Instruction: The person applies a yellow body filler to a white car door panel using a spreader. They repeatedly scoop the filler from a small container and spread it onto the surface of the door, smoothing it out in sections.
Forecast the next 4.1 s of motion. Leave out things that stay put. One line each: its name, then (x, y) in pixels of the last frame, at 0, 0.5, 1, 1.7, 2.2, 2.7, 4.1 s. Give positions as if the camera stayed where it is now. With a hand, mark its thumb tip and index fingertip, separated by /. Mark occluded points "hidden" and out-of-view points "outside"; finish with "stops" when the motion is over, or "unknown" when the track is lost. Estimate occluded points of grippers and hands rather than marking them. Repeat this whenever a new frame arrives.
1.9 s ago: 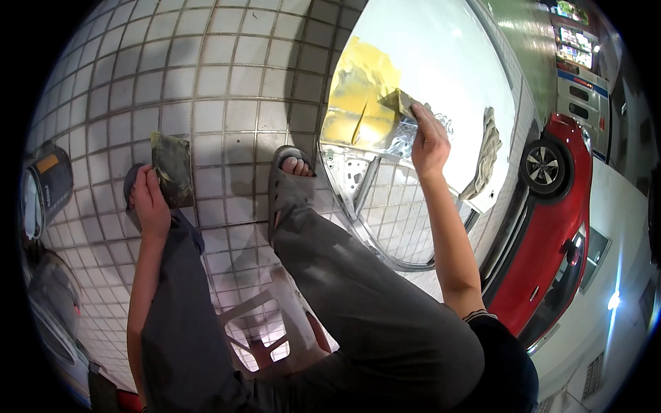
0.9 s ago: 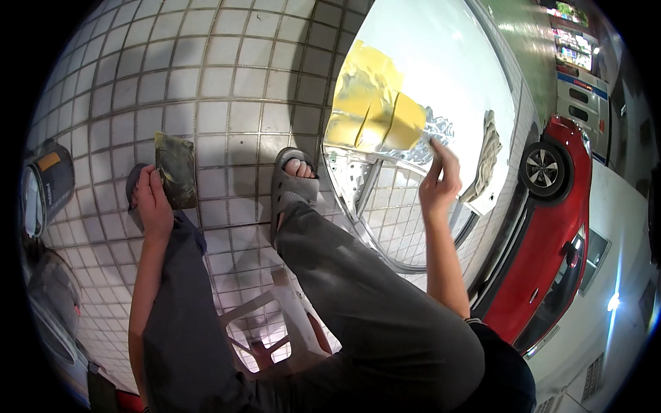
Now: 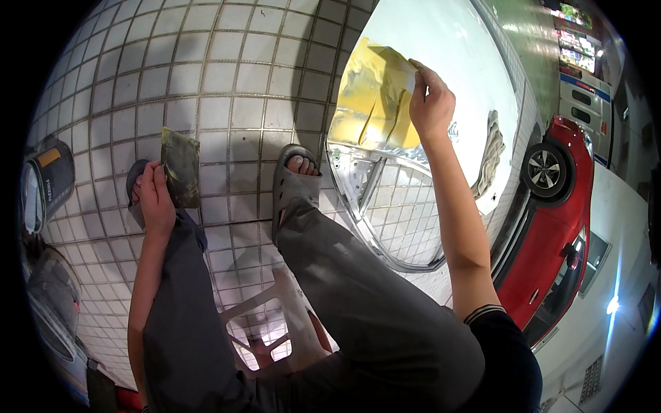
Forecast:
wide metal filler spreader: (402, 59) (396, 78) (382, 108) (362, 150) (389, 138) (407, 54) (351, 146)
right hand: (421, 76)/(414, 62) (409, 93)/(402, 77) (392, 123)/(385, 108) (371, 165)/(360, 148) (405, 154)/(398, 144) (422, 67)/(416, 57) (359, 159)/(348, 145)

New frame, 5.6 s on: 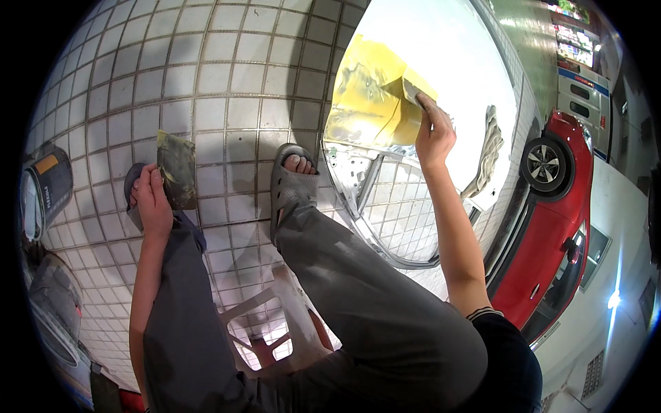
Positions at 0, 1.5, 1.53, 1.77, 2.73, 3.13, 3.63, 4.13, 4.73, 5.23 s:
wide metal filler spreader: (415, 94) (403, 137) (414, 131) (434, 88) (396, 114) (379, 141) (371, 168) (416, 70) (398, 159) (450, 96)
right hand: (427, 110)/(422, 97) (424, 154)/(419, 142) (431, 146)/(426, 134) (446, 101)/(443, 91) (407, 129)/(401, 116) (389, 157)/(381, 141) (389, 173)/(380, 163) (433, 90)/(425, 77) (417, 170)/(411, 160) (461, 108)/(462, 101)

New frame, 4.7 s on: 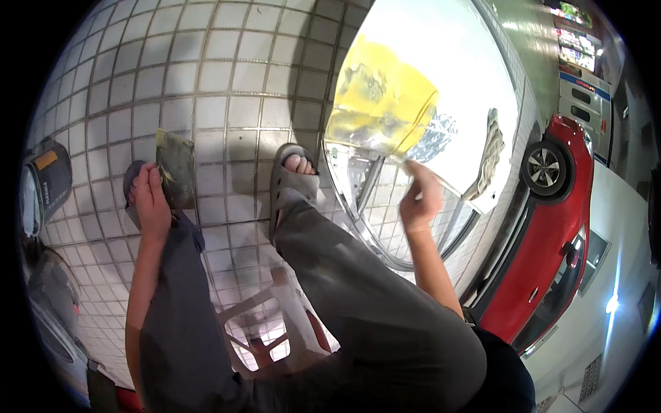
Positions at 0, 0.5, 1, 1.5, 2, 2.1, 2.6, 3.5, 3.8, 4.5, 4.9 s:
wide metal filler spreader: (398, 160) (451, 96) (437, 92) (424, 122) (400, 154) (394, 159) (427, 126) (349, 136) (385, 121) (417, 68) (398, 104)
filler-stained metal palette plate: (176, 169) (174, 171) (174, 172) (174, 170) (174, 171) (175, 170) (170, 150) (280, 144) (214, 113) (210, 123) (210, 122)
left hand: (152, 175)/(155, 168) (153, 173)/(158, 166) (153, 173)/(156, 167) (153, 172)/(157, 166) (152, 173)/(155, 166) (153, 172)/(155, 165) (144, 155)/(152, 147) (233, 139)/(236, 130) (166, 128)/(180, 118) (161, 134)/(177, 127) (164, 127)/(180, 121)
right hand: (417, 171)/(411, 161) (462, 108)/(463, 100) (451, 110)/(445, 98) (432, 138)/(427, 124) (404, 168)/(400, 153) (399, 174)/(394, 159) (424, 144)/(429, 138) (332, 162)/(331, 146) (395, 132)/(386, 111) (435, 86)/(427, 72) (407, 119)/(401, 103)

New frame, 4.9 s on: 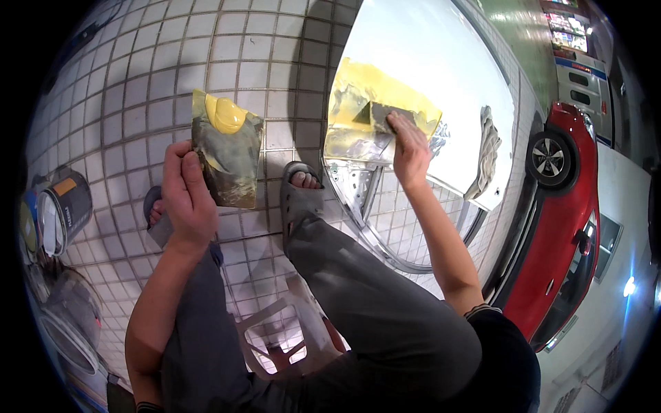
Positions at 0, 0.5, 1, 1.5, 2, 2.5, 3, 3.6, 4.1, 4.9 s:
wide metal filler spreader: (390, 118) (372, 159) (383, 162) (368, 147) (303, 187) (361, 70) (339, 157) (368, 133) (319, 155) (443, 157)
filler-stained metal palette plate: (227, 150) (234, 150) (240, 151) (298, 179) (262, 151) (242, 151) (241, 151) (298, 176) (274, 137) (284, 167)
left hand: (189, 156)/(201, 149) (197, 155)/(208, 149) (205, 157)/(214, 152) (264, 179)/(266, 173) (219, 160)/(226, 154) (202, 159)/(211, 153) (199, 160)/(209, 153) (261, 177)/(263, 172) (238, 160)/(238, 145) (257, 170)/(258, 166)
right hand: (399, 130)/(393, 117) (378, 174)/(371, 157) (394, 179)/(391, 165) (363, 171)/(370, 151) (328, 187)/(322, 173) (379, 87)/(370, 73) (352, 170)/(344, 156) (369, 162)/(359, 152) (341, 162)/(330, 158) (443, 169)/(445, 158)

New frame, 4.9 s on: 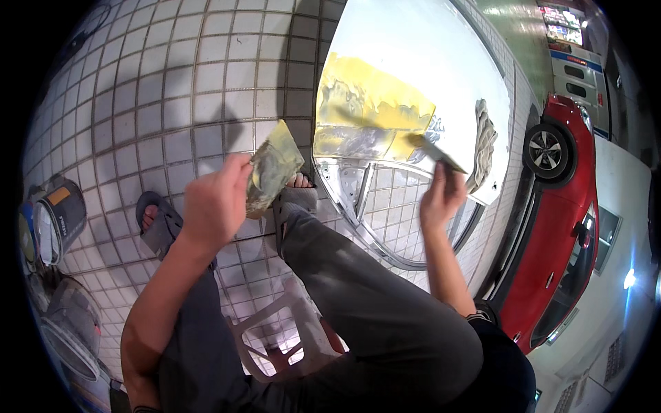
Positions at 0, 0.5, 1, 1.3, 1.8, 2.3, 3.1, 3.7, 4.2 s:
wide metal filler spreader: (438, 153) (442, 118) (432, 139) (415, 160) (432, 114) (406, 73) (382, 112) (384, 158) (382, 67)
left hand: (244, 172)/(245, 167) (239, 168)/(242, 163) (234, 168)/(237, 160) (234, 168)/(238, 161) (229, 171)/(233, 165) (229, 172)/(233, 166) (230, 170)/(234, 164) stops
right hand: (438, 165)/(440, 154) (456, 131)/(453, 121) (437, 155)/(434, 142) (416, 177)/(416, 163) (446, 129)/(442, 119) (417, 79)/(412, 72) (391, 126)/(383, 108) (395, 164)/(388, 151) (401, 84)/(392, 69)

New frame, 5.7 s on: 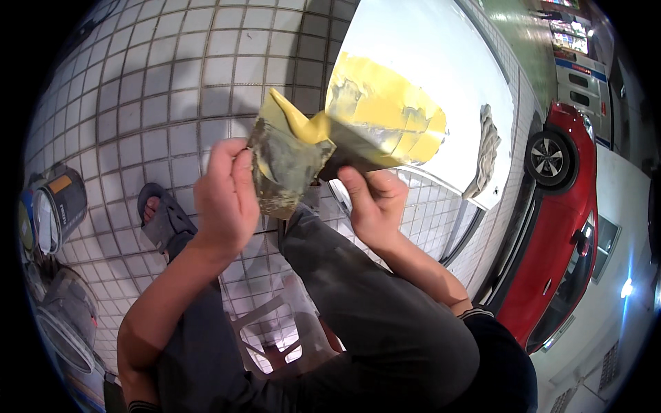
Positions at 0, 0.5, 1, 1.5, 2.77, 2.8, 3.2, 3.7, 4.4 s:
wide metal filler spreader: (356, 150) (380, 70) (351, 149) (362, 121) (371, 160) (370, 165) (369, 120) (330, 131) (317, 142)
filler-stained metal palette plate: (288, 156) (253, 150) (240, 152) (280, 160) (256, 154) (257, 154) (293, 165) (244, 130) (272, 159)
left hand: (239, 156)/(245, 149) (207, 154)/(217, 148) (199, 160)/(209, 153) (234, 162)/(243, 155) (212, 162)/(223, 154) (212, 160)/(223, 154) (238, 167)/(249, 162) (206, 146)/(213, 134) (268, 168)/(269, 153)
right hand: (341, 173)/(337, 176) (400, 88)/(391, 70) (377, 160)/(366, 144) (349, 160)/(339, 148) (391, 167)/(382, 154) (393, 170)/(384, 156) (373, 148)/(366, 141) (342, 144)/(332, 139) (328, 149)/(328, 162)

